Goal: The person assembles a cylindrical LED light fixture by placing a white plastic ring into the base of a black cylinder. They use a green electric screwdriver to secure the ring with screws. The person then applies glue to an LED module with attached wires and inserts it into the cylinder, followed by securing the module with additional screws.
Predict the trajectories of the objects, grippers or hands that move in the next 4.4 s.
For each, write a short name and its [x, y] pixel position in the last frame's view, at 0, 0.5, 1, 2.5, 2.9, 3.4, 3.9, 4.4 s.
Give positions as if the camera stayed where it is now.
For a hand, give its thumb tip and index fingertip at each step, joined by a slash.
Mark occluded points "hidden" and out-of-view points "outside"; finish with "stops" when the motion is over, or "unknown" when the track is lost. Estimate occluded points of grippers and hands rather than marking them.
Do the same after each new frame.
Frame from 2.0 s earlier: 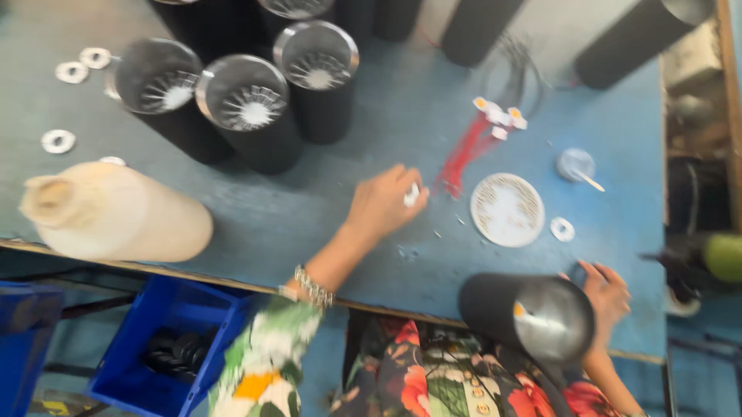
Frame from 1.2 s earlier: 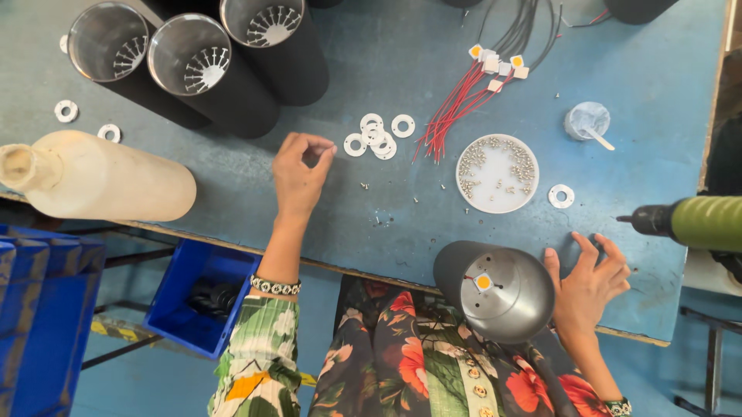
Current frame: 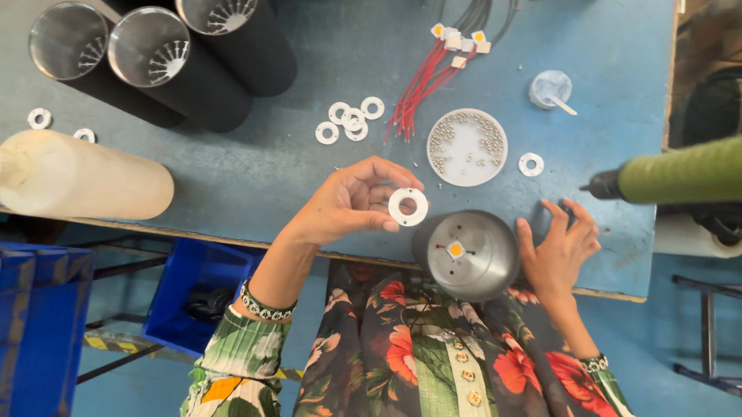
white plastic ring: [407, 206] [415, 227] [402, 223] hidden hidden hidden hidden [445, 252]
left hand: [394, 227]/[406, 184] [406, 252]/[404, 221] [398, 245]/[391, 225] [437, 261]/[452, 244] [435, 257]/[442, 246] [430, 258]/[438, 248] [432, 260]/[440, 249] [433, 332]/[428, 269]
right hand: [518, 219]/[548, 197] [516, 224]/[546, 201] [515, 226]/[541, 205] [503, 227]/[530, 206] stops

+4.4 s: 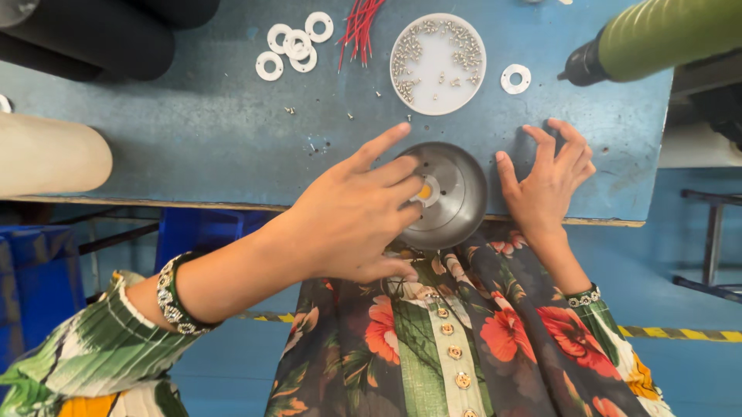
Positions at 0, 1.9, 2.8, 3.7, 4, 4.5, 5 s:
green electric screwdriver: [667, 35] [667, 35] [702, 237] outside [726, 144] [710, 143] [705, 151]
small silver screw: hidden hidden hidden hidden [434, 138] [431, 157] [436, 165]
left hand: [410, 279]/[403, 212] [400, 223]/[406, 220] [397, 239]/[405, 225] [426, 69]/[421, 60] [427, 140]/[420, 111] [424, 160]/[420, 116] [420, 193]/[420, 134]

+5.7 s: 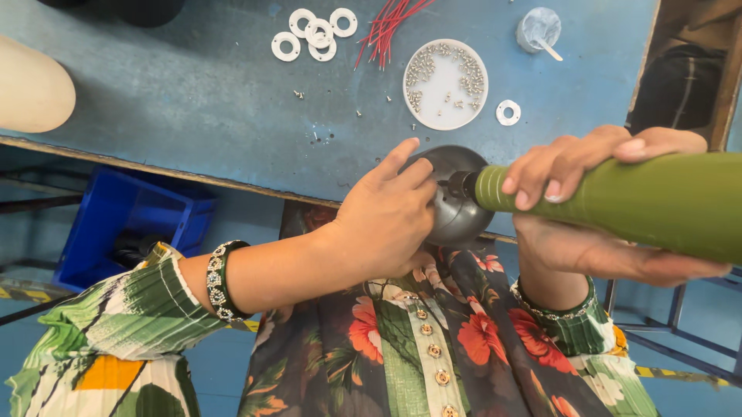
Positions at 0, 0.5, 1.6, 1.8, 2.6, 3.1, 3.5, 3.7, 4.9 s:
green electric screwdriver: [620, 199] [616, 180] [622, 149] [659, 187] [701, 258] [690, 285] [655, 216] [630, 203] [629, 262]
small silver screw: hidden hidden hidden hidden hidden hidden [422, 151] [432, 168] [445, 210]
left hand: [416, 261]/[409, 214] [416, 226]/[408, 220] [414, 222]/[411, 215] [407, 224]/[416, 210] [416, 89]/[418, 88] [438, 70]/[438, 66] [410, 148]/[421, 140] [416, 168]/[429, 160] [420, 247]/[439, 177]
right hand: [725, 280]/[631, 160] [684, 257]/[602, 141] [719, 226]/[611, 107] outside/[739, 154] outside/[709, 225] outside outside outside/[728, 237] outside/[662, 236]

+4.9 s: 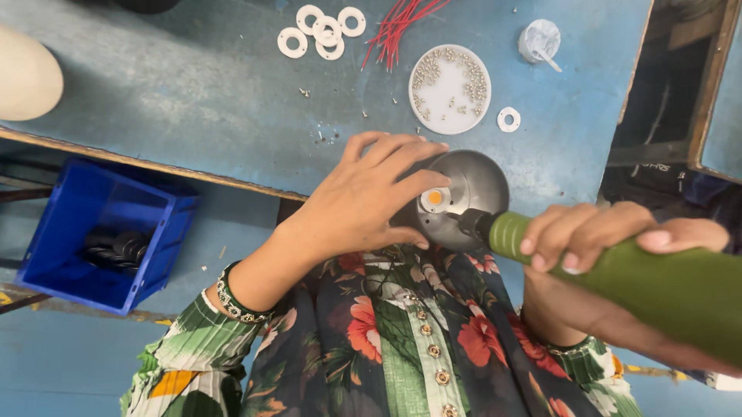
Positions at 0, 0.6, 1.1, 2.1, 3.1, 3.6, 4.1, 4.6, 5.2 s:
black cylindrical housing: [457, 200] [459, 201] [460, 206] [463, 199] [461, 207] [457, 214] [461, 182] [454, 191] [272, 126]
white plastic ring: [435, 198] [435, 198] [435, 198] [435, 198] [435, 198] [435, 198] [435, 198] [435, 198] [278, 141]
green electric screwdriver: [626, 269] [577, 257] [495, 237] [567, 214] [506, 173] [480, 168] [571, 185] [684, 193] outside
left hand: [419, 249]/[444, 180] [421, 247]/[447, 184] [440, 263]/[460, 157] [441, 250]/[459, 146] [445, 263]/[462, 157] [441, 267]/[463, 160] [443, 239]/[453, 129] [455, 247]/[431, 134] [327, 174]/[215, 64]
right hand: outside/[657, 245] [721, 348]/[621, 237] [687, 326]/[580, 226] outside/[641, 178] [717, 254]/[601, 167] [643, 233]/[566, 209] outside/[660, 128] [687, 182]/[712, 122] [673, 207]/[708, 188]

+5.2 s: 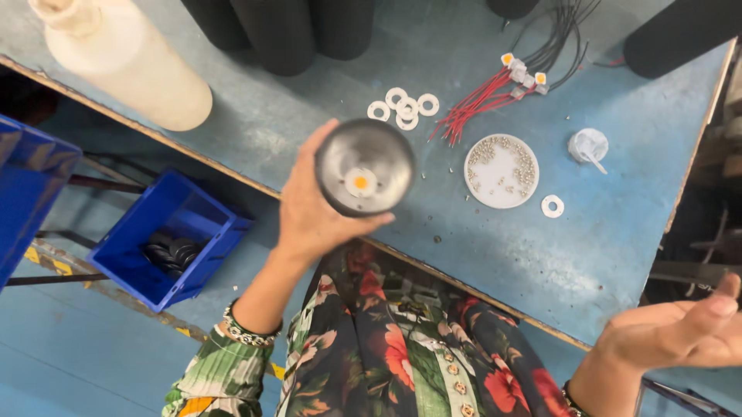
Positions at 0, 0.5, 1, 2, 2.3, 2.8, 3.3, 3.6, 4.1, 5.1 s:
black cylindrical housing: [363, 169] outside outside stops
black cylindrical housing: [341, 23] [341, 23] [341, 23] [506, 278] [508, 249] [492, 255] stops
white plastic ring: [361, 182] outside hidden hidden hidden hidden hidden hidden hidden hidden
LED module with red and black wires: hidden hidden hidden hidden hidden hidden outside [270, 127] [217, 207] [309, 191]
small white glue stick: [595, 162] [595, 162] [595, 162] [595, 162] [595, 162] [595, 162] [595, 162] [595, 162] [599, 155] [588, 140]
left hand: [392, 215]/[333, 120] outside outside [433, 225]/[449, 213] [484, 147]/[479, 126] [520, 72]/[518, 63] outside [262, 136]/[268, 145] [217, 222]/[213, 213] [307, 201]/[305, 190]
right hand: [709, 301]/outside [568, 287]/[643, 280] [513, 278]/[538, 257] [460, 302]/[509, 231] [472, 279]/[514, 248] [505, 298]/[562, 267] [575, 257]/[597, 245] [591, 186]/[622, 164] [606, 145]/[608, 142] [598, 129]/[599, 130]

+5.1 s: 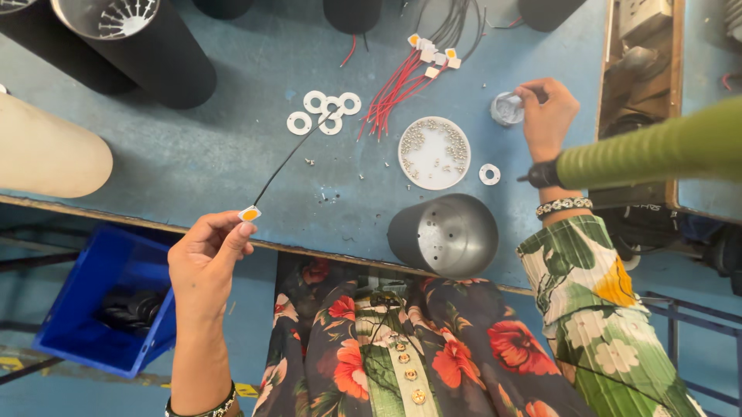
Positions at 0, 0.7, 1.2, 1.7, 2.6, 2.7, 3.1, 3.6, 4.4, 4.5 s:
LED module with red and black wires: [249, 214] [254, 212] [259, 209] [258, 213] [276, 209] [283, 205] [285, 203] [298, 204] [374, 206] [372, 202]
small white glue stick: [514, 97] [506, 103] [521, 116] [512, 122] stops
left hand: [249, 226]/[245, 215] [252, 224]/[249, 213] [256, 221]/[253, 211] [255, 224]/[252, 215] [272, 219]/[270, 210] [279, 216]/[277, 207] [282, 213]/[281, 204] [296, 215]/[294, 204] [361, 211]/[357, 204] [358, 207]/[355, 199]
right hand: [520, 84]/[521, 85] [509, 95]/[508, 91] [533, 107]/[536, 109] [510, 140]/[523, 127] [584, 215]/[590, 213] [563, 222]/[569, 221] [519, 231]/[519, 216] [547, 227]/[551, 221] [519, 117]/[520, 116] [522, 119]/[522, 118]

